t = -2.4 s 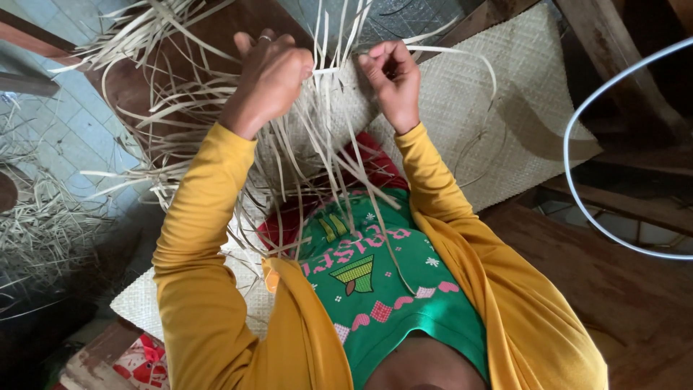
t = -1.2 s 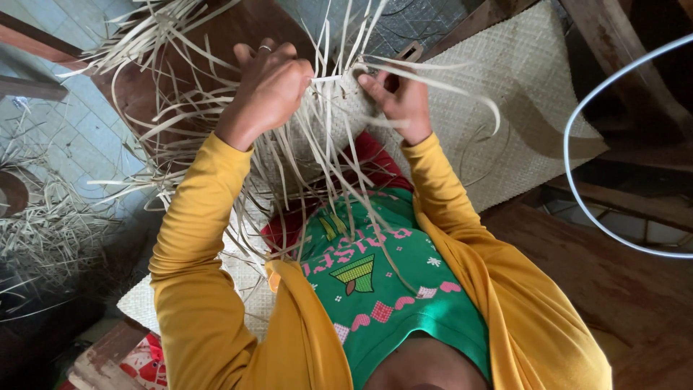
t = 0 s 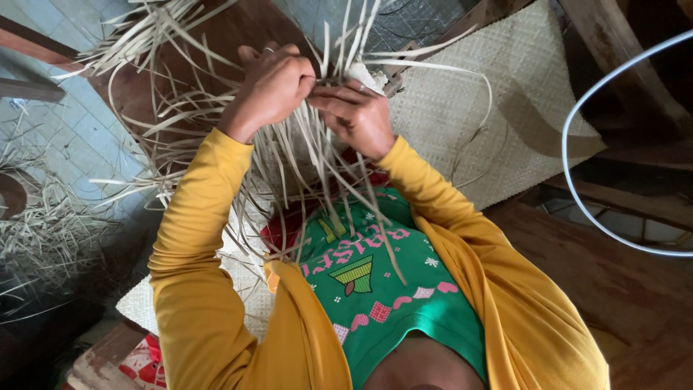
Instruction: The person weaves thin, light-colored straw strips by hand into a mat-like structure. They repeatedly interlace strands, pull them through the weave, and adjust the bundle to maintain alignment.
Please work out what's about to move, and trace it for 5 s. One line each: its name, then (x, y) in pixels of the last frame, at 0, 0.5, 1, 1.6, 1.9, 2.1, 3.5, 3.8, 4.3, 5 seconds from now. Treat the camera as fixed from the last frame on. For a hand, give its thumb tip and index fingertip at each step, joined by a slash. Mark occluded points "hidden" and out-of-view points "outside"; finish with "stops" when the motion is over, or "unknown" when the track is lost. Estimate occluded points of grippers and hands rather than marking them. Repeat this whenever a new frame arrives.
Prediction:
left hand: (312, 82)/(302, 97) (315, 81)/(310, 98) (323, 82)/(315, 102) (320, 84)/(314, 102) (323, 80)/(316, 102) (321, 80)/(312, 102) (317, 79)/(319, 90) (318, 76)/(319, 90) (319, 75)/(321, 82) (324, 42)/(304, 75)
right hand: (319, 108)/(310, 101) (327, 98)/(328, 110) (329, 106)/(330, 100) (373, 45)/(357, 62) (344, 75)/(342, 86) (344, 69)/(352, 66) (329, 70)/(331, 58) (331, 68)/(331, 59) (330, 95)/(330, 96) (330, 100)/(330, 98)

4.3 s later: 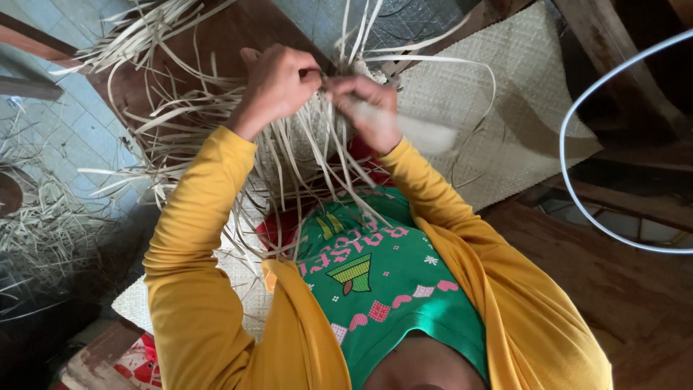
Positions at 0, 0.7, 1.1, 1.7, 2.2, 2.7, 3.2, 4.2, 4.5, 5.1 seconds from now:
left hand: (318, 73)/(321, 80) (324, 40)/(304, 72) (330, 69)/(320, 79) (302, 90)/(312, 71) (320, 97)/(314, 95) (320, 100)/(321, 99) (316, 112)/(320, 114) (324, 70)/(317, 81) (321, 67)/(317, 77) (326, 70)/(315, 83)
right hand: (329, 92)/(330, 93) (329, 97)/(330, 96) (332, 92)/(336, 86) (321, 74)/(326, 54) (318, 65)/(340, 81) (324, 70)/(337, 86) (325, 76)/(333, 87) (323, 68)/(328, 61) (321, 66)/(325, 62) (325, 93)/(322, 80)

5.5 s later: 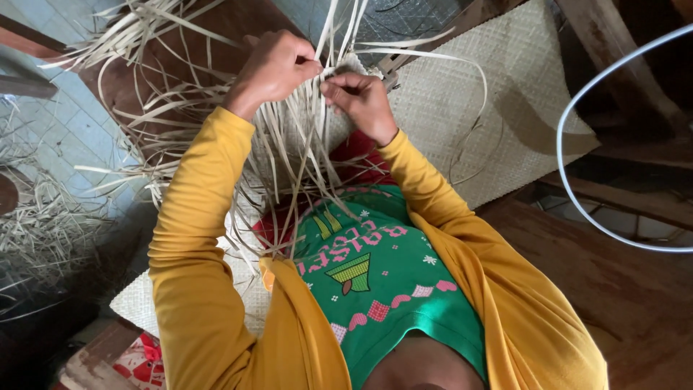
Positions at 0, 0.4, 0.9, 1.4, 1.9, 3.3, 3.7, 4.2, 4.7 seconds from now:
right hand: (323, 90)/(322, 91) (329, 91)/(331, 99) (383, 21)/(378, 37) (333, 61)/(332, 62) (331, 94)/(333, 91) (337, 93)/(340, 94) (345, 101)/(352, 104) (338, 98)/(335, 103) (352, 64)/(348, 72)

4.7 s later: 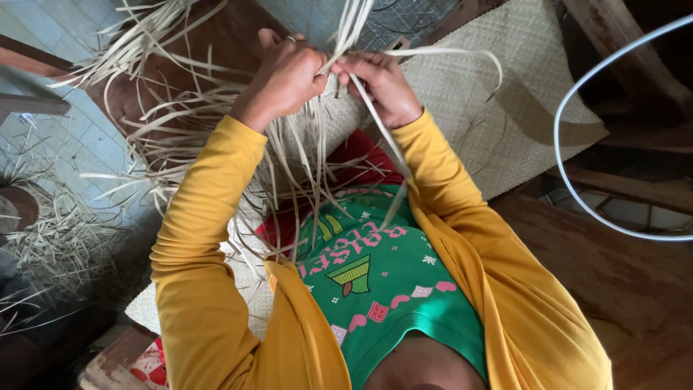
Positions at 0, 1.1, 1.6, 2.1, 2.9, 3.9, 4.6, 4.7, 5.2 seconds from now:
partly woven straw mat with loose strands: (300, 139) (296, 140) (296, 135) (295, 133) (276, 133) (262, 146) (264, 191) (270, 201) (270, 178)
left hand: (322, 78)/(315, 85) (319, 72)/(303, 83) (322, 64)/(299, 77) (324, 69)/(299, 77) outside (178, 242)/(208, 247) (186, 285)/(174, 272) (185, 280)/(176, 270) (210, 271)/(197, 260)
right hand: (342, 65)/(338, 73) (334, 60)/(337, 60) (325, 94)/(327, 93) (349, 76)/(354, 74) (331, 87)/(345, 62) (370, 88)/(372, 76) (371, 119)/(371, 111) (368, 120)/(375, 111) (361, 109)/(366, 95)

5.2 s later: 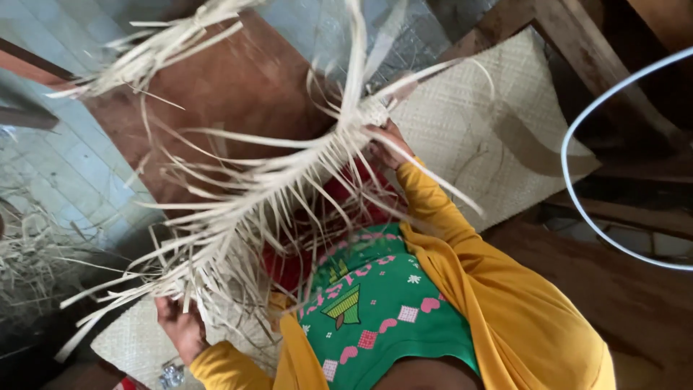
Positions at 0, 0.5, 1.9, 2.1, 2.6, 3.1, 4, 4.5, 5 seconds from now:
partly woven straw mat with loose strands: (265, 195) (275, 187) (297, 172) (295, 175) (293, 179) (293, 172) (227, 162) (241, 196) (241, 196)
left hand: (191, 297)/(177, 283) (256, 203)/(251, 187) (339, 79)/(334, 84) (329, 71)/(331, 80) (328, 110)/(327, 118) (297, 77)/(308, 67) outside unknown
right hand: (362, 129)/(367, 116) (355, 125)/(371, 134) (351, 123)/(341, 119) (345, 122)/(351, 116) (341, 116)/(343, 114) (346, 106)/(338, 100) (375, 97)/(380, 85) (386, 91)/(380, 82) (425, 86)/(415, 84)

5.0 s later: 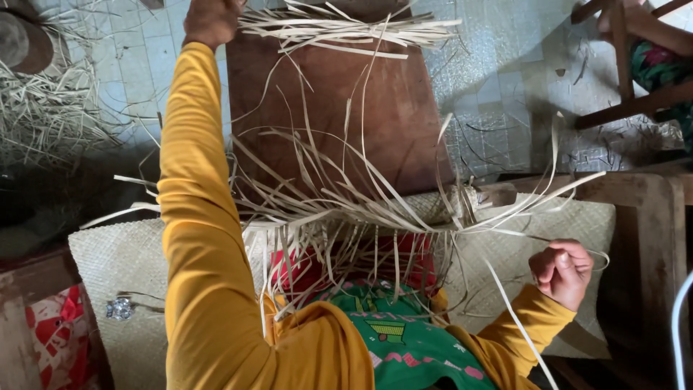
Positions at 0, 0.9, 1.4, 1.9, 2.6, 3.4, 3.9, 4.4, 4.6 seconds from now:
single long straw strip: hidden hidden hidden (373, 115) (367, 116) (410, 158) (385, 156) (548, 192) (587, 241)
left hand: (234, 7)/(232, 10) (222, 27)/(215, 29) unknown
right hand: (562, 252)/(551, 242) (570, 251)/(564, 237) (571, 165)/(581, 148) (405, 147)/(396, 98) (406, 143)/(400, 153) (425, 174)/(420, 183) (479, 216)/(470, 214) (548, 210)/(530, 204) (571, 226)/(559, 251)

